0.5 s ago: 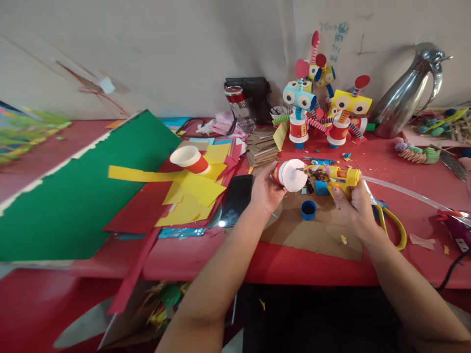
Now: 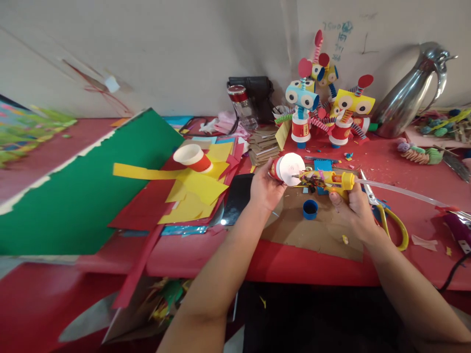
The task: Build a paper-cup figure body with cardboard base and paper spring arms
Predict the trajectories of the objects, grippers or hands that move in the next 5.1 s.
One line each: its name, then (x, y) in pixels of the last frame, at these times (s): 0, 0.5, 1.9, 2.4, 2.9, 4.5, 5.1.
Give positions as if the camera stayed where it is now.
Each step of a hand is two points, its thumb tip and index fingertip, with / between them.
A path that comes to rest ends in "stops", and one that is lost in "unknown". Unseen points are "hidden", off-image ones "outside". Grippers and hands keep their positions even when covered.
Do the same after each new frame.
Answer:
yellow hot glue gun: (333, 181) (340, 177) (341, 177) (336, 181) (342, 175) (384, 166) (381, 175)
right hand: (328, 194)/(333, 184) (330, 191)/(336, 181) (332, 190)/(337, 182) (330, 193)/(334, 181) (332, 191)/(338, 183) (377, 162)/(379, 171) (309, 218)/(302, 202)

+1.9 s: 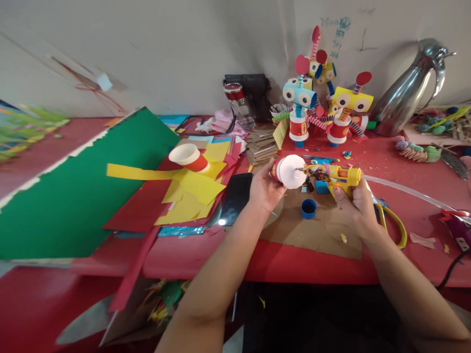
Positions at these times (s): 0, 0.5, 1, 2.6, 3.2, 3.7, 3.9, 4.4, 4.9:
yellow hot glue gun: (339, 176) (334, 180) (340, 174) (384, 165) (380, 174) stops
blue paper tube: (308, 209) (308, 209) (308, 209) (308, 209) (308, 211) (312, 175) (307, 177) (306, 179) (303, 179)
left hand: (274, 159)/(279, 157) (273, 160)/(278, 158) (272, 160)/(278, 159) (270, 154)/(275, 160) (270, 154)/(272, 159) (276, 155)/(277, 157) (278, 156)/(281, 159) (279, 156)/(282, 159) (283, 161)/(288, 165)
right hand: (330, 189)/(336, 181) (328, 192)/(333, 180) (330, 190)/(336, 182) (376, 161)/(378, 170) (307, 218)/(300, 201) (311, 184)/(312, 167) (311, 184)/(308, 170) (309, 185)/(303, 165) (301, 195)/(322, 153)

